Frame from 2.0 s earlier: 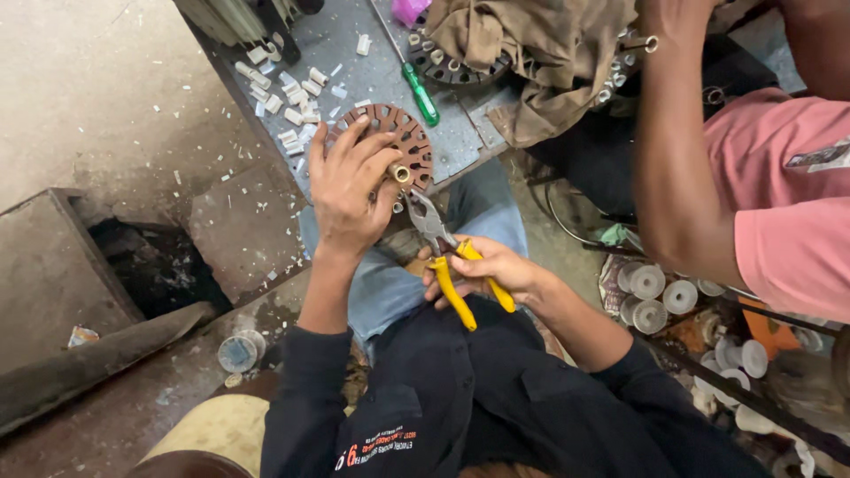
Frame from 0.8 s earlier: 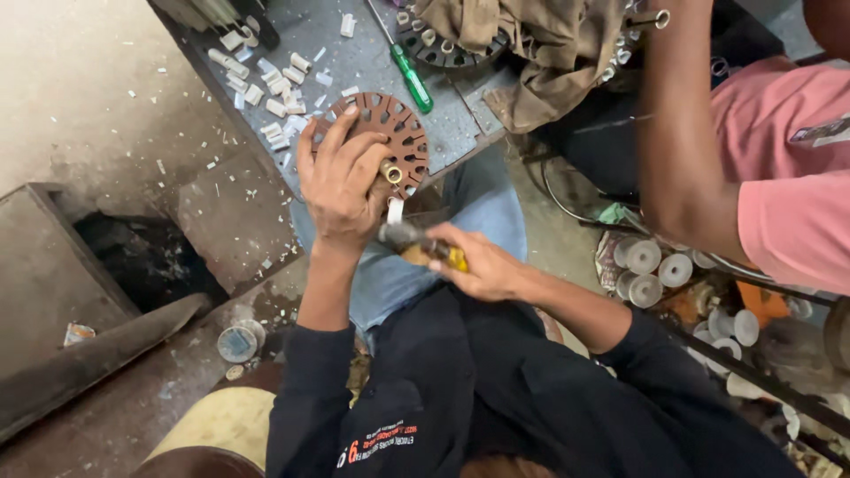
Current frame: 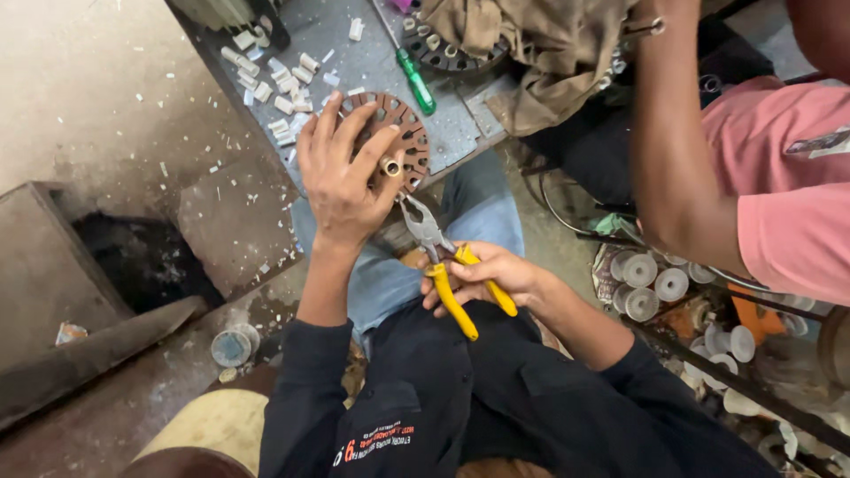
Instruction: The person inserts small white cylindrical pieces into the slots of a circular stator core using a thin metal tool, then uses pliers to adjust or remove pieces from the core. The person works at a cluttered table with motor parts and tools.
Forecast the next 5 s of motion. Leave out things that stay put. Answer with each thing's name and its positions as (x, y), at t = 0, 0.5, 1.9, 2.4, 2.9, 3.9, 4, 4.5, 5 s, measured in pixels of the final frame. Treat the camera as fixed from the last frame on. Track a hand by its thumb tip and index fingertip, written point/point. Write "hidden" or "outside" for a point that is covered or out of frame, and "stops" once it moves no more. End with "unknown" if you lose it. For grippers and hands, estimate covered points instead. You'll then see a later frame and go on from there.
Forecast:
yellow-handled pliers: (445, 256) (438, 252) (433, 238) (435, 245) (453, 251) (438, 245) (437, 241) (436, 238) (459, 238)
left hand: (399, 154)/(394, 128) (397, 148)/(390, 131) (398, 148)/(388, 128) (396, 146)/(385, 131) (392, 144)/(378, 87) (397, 137)/(356, 86) (401, 137)/(366, 86) (387, 138)/(368, 89) (395, 130)/(360, 72)
right hand: (453, 267)/(424, 265) (430, 272)/(421, 263) (423, 263)/(423, 256) (429, 260)/(426, 236) (453, 268)/(450, 246) (436, 250)/(422, 251) (427, 254)/(421, 249) (431, 262)/(429, 236) (453, 255)/(452, 230)

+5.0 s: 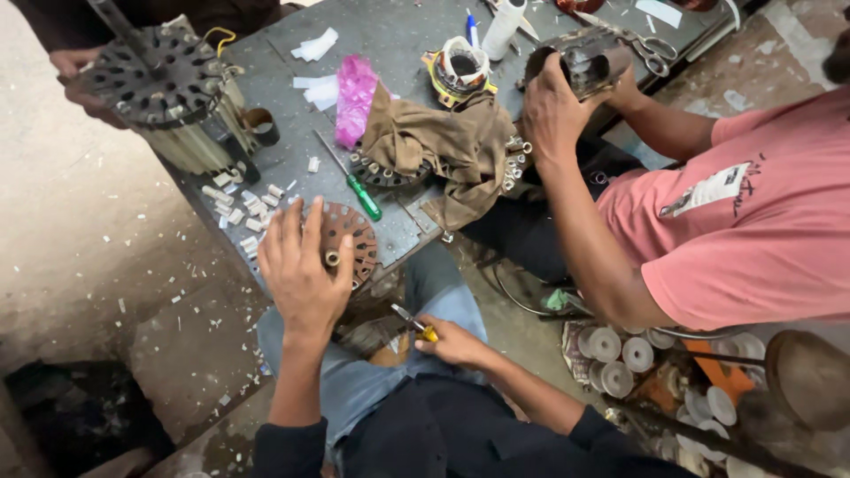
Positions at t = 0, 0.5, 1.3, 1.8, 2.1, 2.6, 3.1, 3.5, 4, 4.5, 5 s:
yellow-handled pliers: (418, 327) (431, 322) (415, 338) (404, 325) (410, 327) (408, 309) (418, 294) (421, 341) (419, 327) (403, 322) (412, 331)
small white insulation piece: hidden hidden hidden hidden hidden hidden (401, 256) (383, 316) hidden hidden hidden
left hand: (346, 236)/(315, 197) (346, 225)/(311, 196) (342, 229)/(318, 203) (345, 228)/(322, 203) (350, 230)/(323, 204) (338, 228)/(318, 205) (340, 224)/(320, 200) (345, 224)/(324, 197) (349, 226)/(335, 199) stops
right hand: (415, 343)/(411, 321) (423, 338)/(417, 329) (418, 350)/(399, 344) (412, 325)/(388, 337) (409, 332)/(397, 338) (398, 329)/(402, 316) (404, 316)/(406, 296) (423, 362)/(416, 339) (424, 341)/(401, 332) (409, 323)/(392, 329) (411, 349)/(407, 333)

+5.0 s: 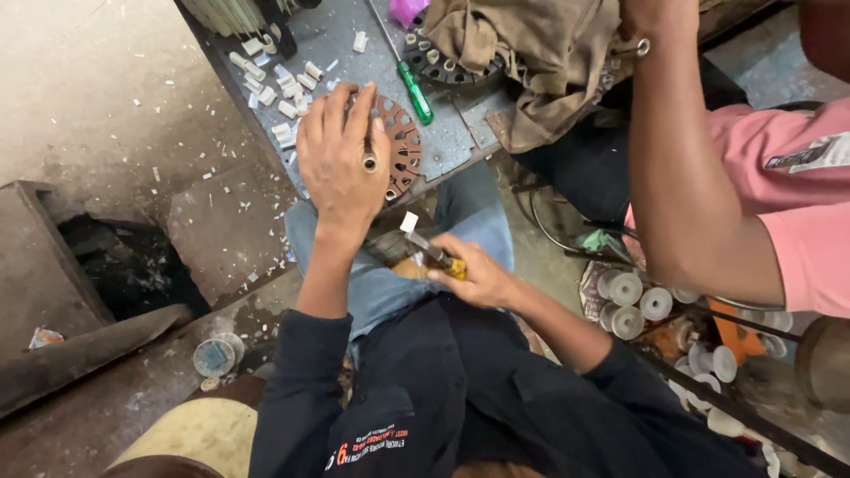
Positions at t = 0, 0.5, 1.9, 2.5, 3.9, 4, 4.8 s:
yellow-handled pliers: (437, 255) (436, 255) (422, 249) (446, 262) (434, 256) (446, 262) (464, 248)
left hand: (378, 126)/(368, 88) (384, 121)/(357, 79) (378, 127)/(368, 90) (396, 129)/(386, 85) (387, 129)/(384, 93) (389, 127)/(384, 90) (381, 114)/(378, 88)
right hand: (432, 274)/(431, 256) (442, 274)/(415, 256) (430, 260)/(418, 231) (441, 282)/(436, 267) (428, 271)/(433, 246) (435, 268)/(435, 248) (456, 265)/(452, 251)

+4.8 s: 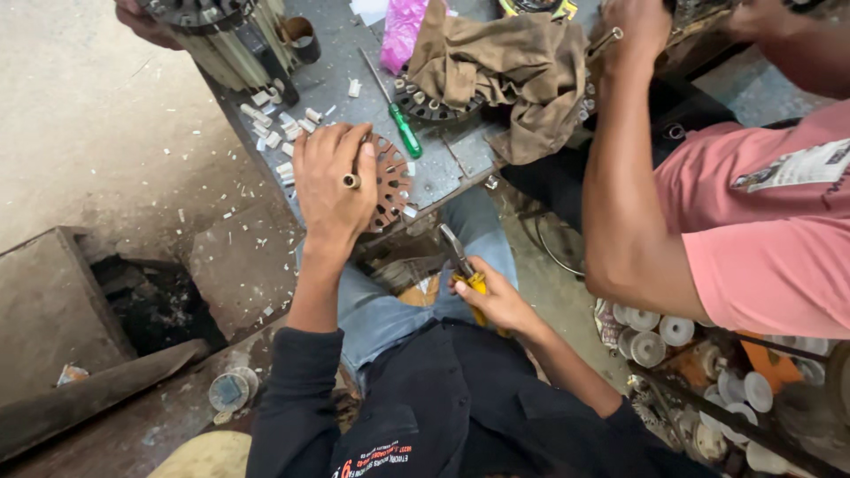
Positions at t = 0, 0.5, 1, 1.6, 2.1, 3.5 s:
yellow-handled pliers: (466, 271) (483, 200) (455, 140) (450, 128) stops
brown slotted stator core with shaft: (361, 182) (359, 184) (374, 169) (313, 203) (301, 178) (370, 157)
left hand: (369, 149)/(366, 127) (375, 157)/(322, 114) (395, 202)/(337, 174) (370, 223)/(310, 200) (361, 206)/(299, 187) (395, 178)/(369, 147)
right hand: (455, 286)/(452, 273) (491, 223)/(493, 165) (453, 165)/(464, 126) (435, 95)/(440, 63) (443, 104)/(440, 80) (518, 247)/(511, 247)

